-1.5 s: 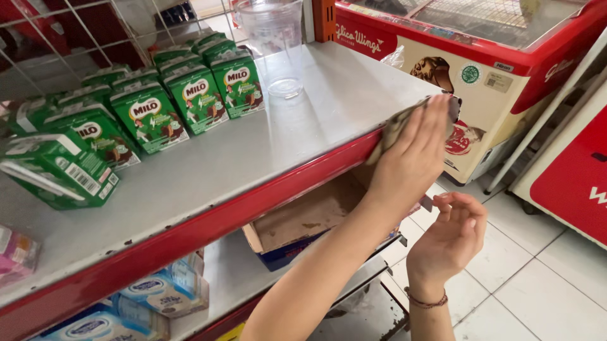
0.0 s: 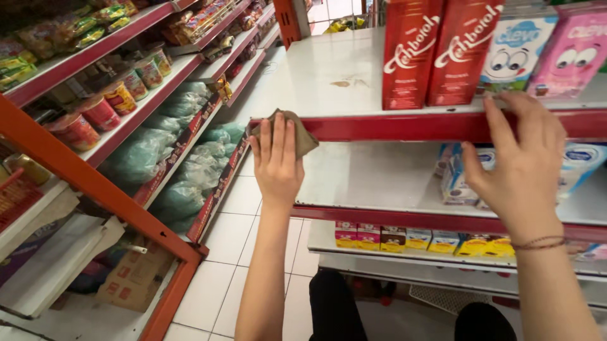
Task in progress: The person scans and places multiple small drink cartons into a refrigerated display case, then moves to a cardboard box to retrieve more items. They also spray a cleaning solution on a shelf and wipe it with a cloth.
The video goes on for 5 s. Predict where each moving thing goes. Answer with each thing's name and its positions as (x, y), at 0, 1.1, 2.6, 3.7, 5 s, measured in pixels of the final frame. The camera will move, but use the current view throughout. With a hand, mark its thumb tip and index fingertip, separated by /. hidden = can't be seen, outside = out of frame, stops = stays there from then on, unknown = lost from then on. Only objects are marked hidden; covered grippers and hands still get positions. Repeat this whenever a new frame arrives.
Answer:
olive-brown cleaning cloth: (287, 135) (293, 144) (605, 151) outside outside
left hand: (294, 146)/(291, 118) (301, 160)/(301, 133) outside outside outside
right hand: (471, 145)/(485, 103) (482, 163)/(470, 150) outside outside outside

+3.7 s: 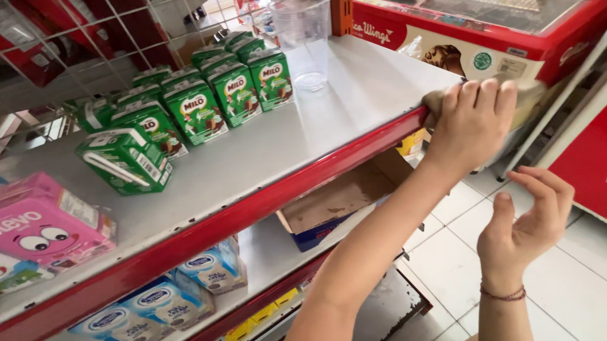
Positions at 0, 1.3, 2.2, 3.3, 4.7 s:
olive-brown cleaning cloth: (471, 104) (451, 107) (143, 272) outside outside
left hand: (506, 102)/(508, 83) (460, 135)/(466, 105) (170, 298)/(168, 262) outside outside
right hand: (502, 191)/(508, 180) (478, 205)/(480, 194) (200, 304)/(178, 295) outside outside

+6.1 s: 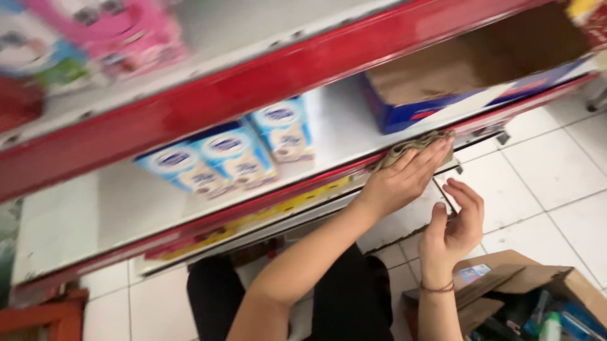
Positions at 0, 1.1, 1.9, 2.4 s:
olive-brown cleaning cloth: (414, 153) (481, 128) (175, 243) (54, 300)
left hand: (426, 167)/(445, 138) (489, 146)/(505, 119) (186, 244)/(192, 227) (76, 305)/(54, 290)
right hand: (440, 201)/(446, 186) (470, 200)/(480, 183) (248, 255)/(234, 243) (234, 255)/(211, 222)

